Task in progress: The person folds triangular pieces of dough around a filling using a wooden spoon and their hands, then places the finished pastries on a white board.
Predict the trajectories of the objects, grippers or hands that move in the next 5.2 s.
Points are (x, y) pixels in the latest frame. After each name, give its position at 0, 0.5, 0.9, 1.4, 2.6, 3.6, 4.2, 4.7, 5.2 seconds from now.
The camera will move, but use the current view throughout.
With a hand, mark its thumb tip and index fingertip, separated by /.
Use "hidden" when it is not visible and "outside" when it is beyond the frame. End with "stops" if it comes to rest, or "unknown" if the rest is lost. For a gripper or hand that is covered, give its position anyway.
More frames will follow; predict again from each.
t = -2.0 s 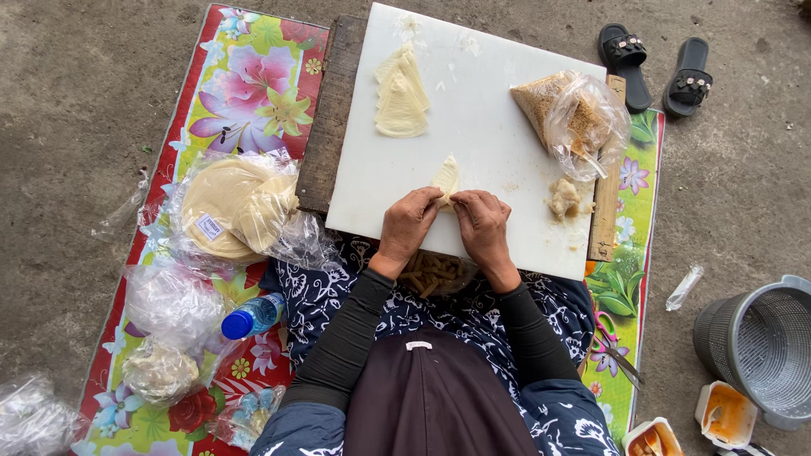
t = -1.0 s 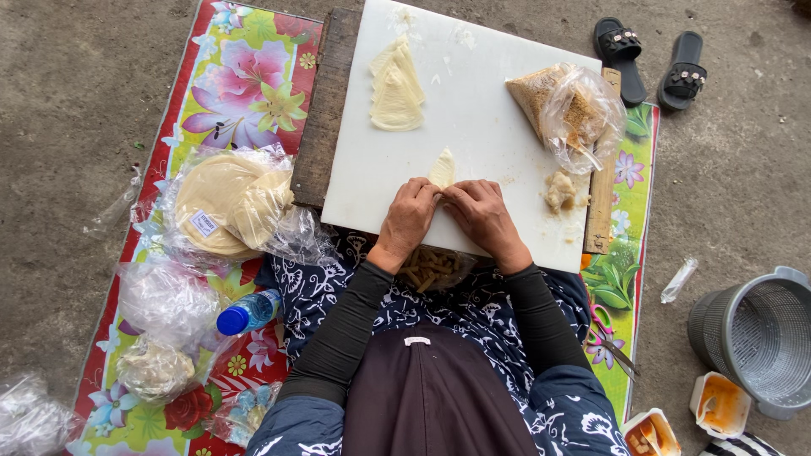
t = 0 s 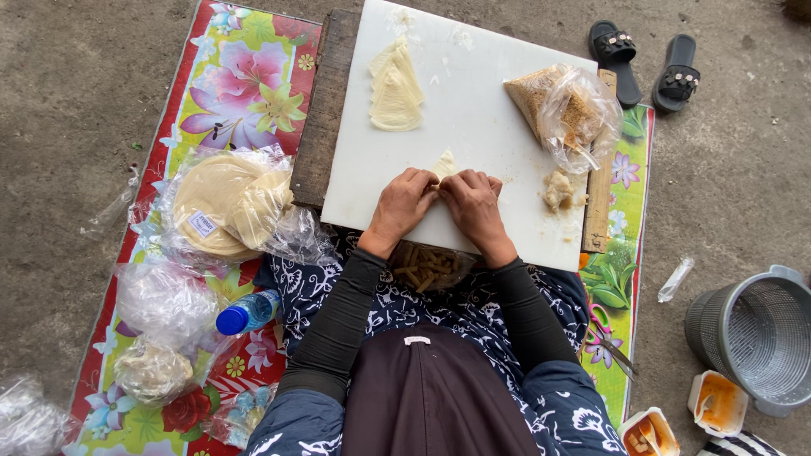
left hand: (438, 194)/(434, 182) (435, 181)/(430, 179) (434, 177)/(429, 173) (435, 168)/(428, 167) (438, 185)/(431, 182) (427, 135)/(425, 127) (450, 164)/(448, 152) (434, 149)/(433, 151) (384, 108)/(368, 93)
right hand: (440, 193)/(444, 187) (440, 191)/(442, 186) (441, 181)/(443, 170) (442, 173)/(444, 161) (445, 205)/(450, 184) (450, 167)/(450, 150) (457, 163)/(458, 155) (457, 178)/(459, 170) (433, 255)/(434, 239)

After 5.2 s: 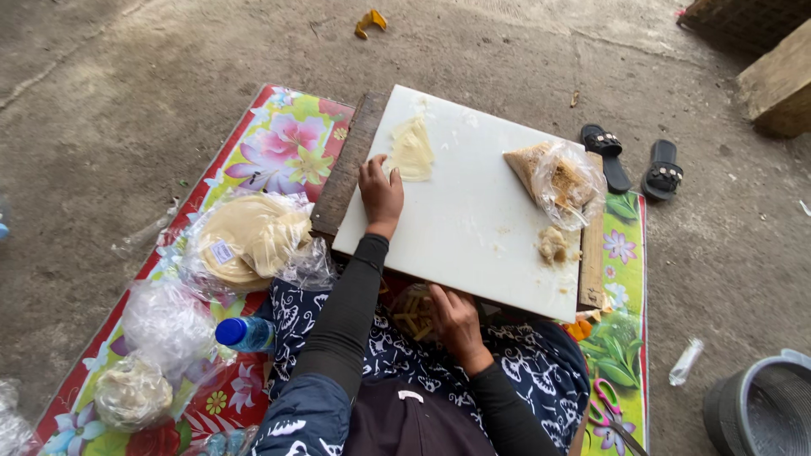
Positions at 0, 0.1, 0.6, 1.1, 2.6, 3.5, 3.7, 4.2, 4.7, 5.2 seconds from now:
triangular dough wrapper: hidden hidden hidden (415, 148) (441, 226) stops
wooden spoon: (569, 206) (569, 206) (569, 206) (569, 206) (569, 206) (570, 202) (574, 200) (456, 229) (450, 232) (508, 204)
left hand: (396, 171)/(384, 158) (399, 172)/(387, 158) (399, 166)/(383, 151) (401, 166)/(392, 151) (427, 227)/(419, 225) (427, 221)/(421, 220) stops
right hand: (429, 299)/(430, 283) (429, 296)/(432, 284) (419, 241)/(426, 221) (426, 145)/(430, 144) (525, 213)/(529, 209) (585, 210)/(581, 212) (588, 211)/(583, 213) (471, 236)/(471, 238) (468, 240)/(465, 231) (522, 225)/(525, 219)

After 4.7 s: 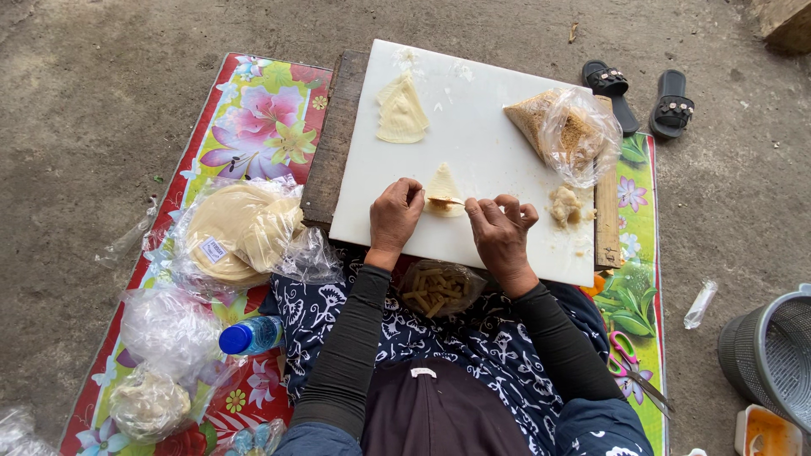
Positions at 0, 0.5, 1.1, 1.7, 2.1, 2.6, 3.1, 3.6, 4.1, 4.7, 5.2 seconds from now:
triangular dough wrapper: (444, 193) (444, 193) (445, 193) (443, 187) (439, 183) (441, 180) (441, 178) (440, 178) stops
wooden spoon: (454, 203) (514, 166) (590, 190) stops
left hand: (421, 190)/(418, 190) (423, 189)/(420, 187) (429, 194)/(426, 187) (434, 200)/(432, 190) (434, 202)/(434, 198) (438, 201)/(434, 194) (437, 189)/(429, 183) (435, 189)/(431, 186) (435, 187)/(430, 186) (438, 187)/(432, 185) (437, 178)/(432, 176)
right hand: (474, 210)/(469, 200) (531, 187)/(534, 180) (519, 201)/(522, 191) (451, 208)/(451, 199) (444, 213)/(442, 201) (447, 199)/(446, 191) (441, 200)/(443, 192) (438, 201)/(444, 193) (441, 195)/(445, 189) (442, 190)/(446, 187) (441, 182)/(446, 180)

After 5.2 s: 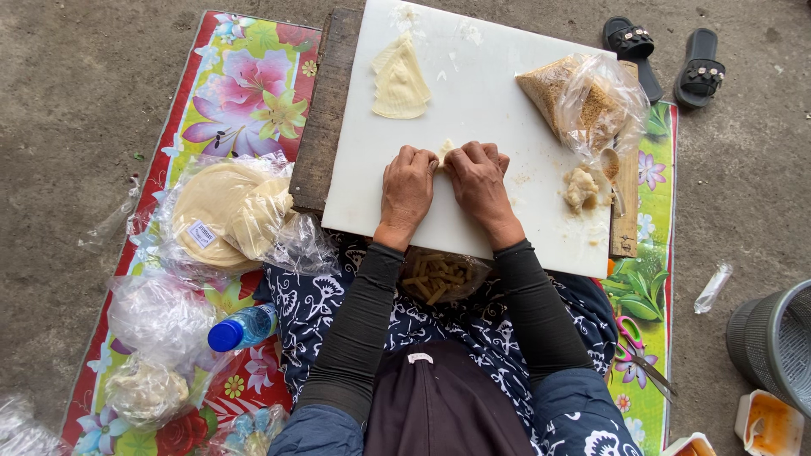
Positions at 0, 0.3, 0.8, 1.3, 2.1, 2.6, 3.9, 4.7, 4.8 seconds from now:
triangular dough wrapper: (444, 155) (442, 157) (443, 174) (437, 161) (450, 178) hidden hidden hidden hidden
triangular dough wrapper: hidden hidden hidden hidden hidden hidden (477, 54) (433, 187) (439, 192)
left hand: (438, 162)/(433, 160) (438, 162)/(432, 161) (440, 177)/(434, 174) (415, 165)/(417, 160) (395, 134)/(380, 118) (385, 108)/(377, 107) (392, 113)/(387, 98) (416, 178)/(405, 177) (430, 188)/(414, 181)
right hand: (443, 166)/(448, 163) (445, 165)/(446, 159) (447, 180)/(449, 178) (427, 174)/(446, 136) (452, 186)/(460, 182) (439, 282)/(443, 261) (481, 44)/(480, 42) (449, 207)/(444, 188) (471, 207)/(477, 184)

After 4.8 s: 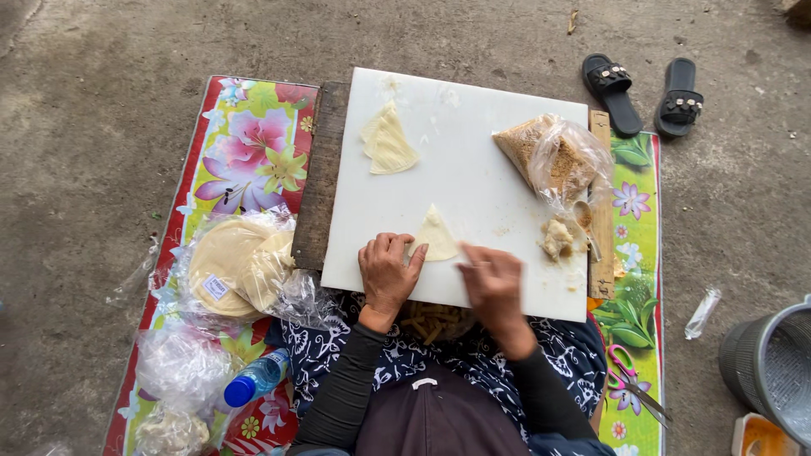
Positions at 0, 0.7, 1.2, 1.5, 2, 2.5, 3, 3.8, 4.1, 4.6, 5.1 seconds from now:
wooden spoon: (585, 224) (581, 221) (563, 196) (581, 166) (571, 165) (506, 222) (446, 255) (465, 249) (590, 198) (554, 192) (554, 192)
left hand: (424, 248)/(409, 241) (421, 250)/(412, 244) (419, 251)/(411, 246) (417, 251)/(410, 246) (415, 251)/(408, 245) (410, 249)/(406, 245) (410, 252)/(406, 248) (410, 252)/(407, 246) (412, 256)/(412, 249) (418, 259)/(418, 253) (423, 260)/(420, 253)
right hand: (461, 266)/(465, 246) (583, 243)/(592, 235) (580, 204)/(577, 199) (595, 174)/(596, 169) (586, 171)/(586, 169) (526, 231)/(524, 224) (461, 255)/(461, 254) (487, 251)/(485, 248) (611, 211)/(611, 208) (517, 237)/(525, 223) (442, 266)/(443, 259)

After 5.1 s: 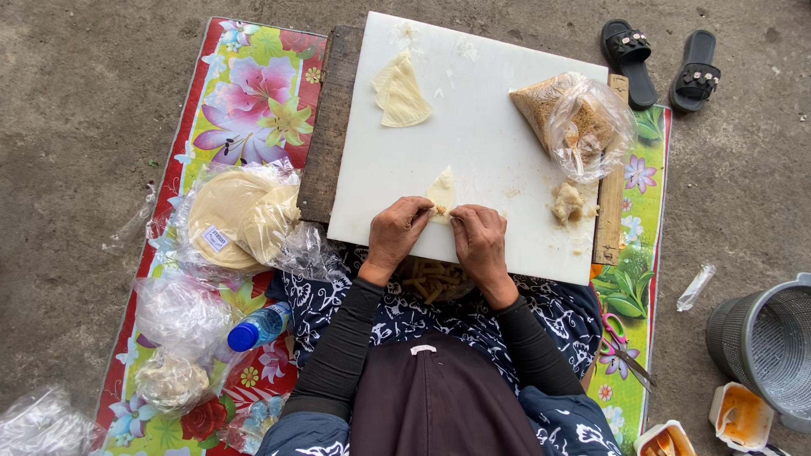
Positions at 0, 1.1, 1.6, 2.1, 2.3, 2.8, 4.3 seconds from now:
triangular dough wrapper: (441, 198) (443, 190) (443, 186) (443, 184) (442, 182) (443, 180) (443, 187)
left hand: (432, 212)/(429, 204) (434, 212)/(433, 203) (437, 194)/(429, 187) (435, 201)/(429, 195) (433, 195)/(426, 190) (435, 185)/(427, 184) (437, 169)/(432, 159)
right hand: (451, 218)/(453, 211) (445, 216)/(445, 207) (447, 197)/(448, 187) (438, 201)/(443, 197) (437, 202)/(442, 195) (438, 194)/(444, 191) (438, 194)/(447, 160)

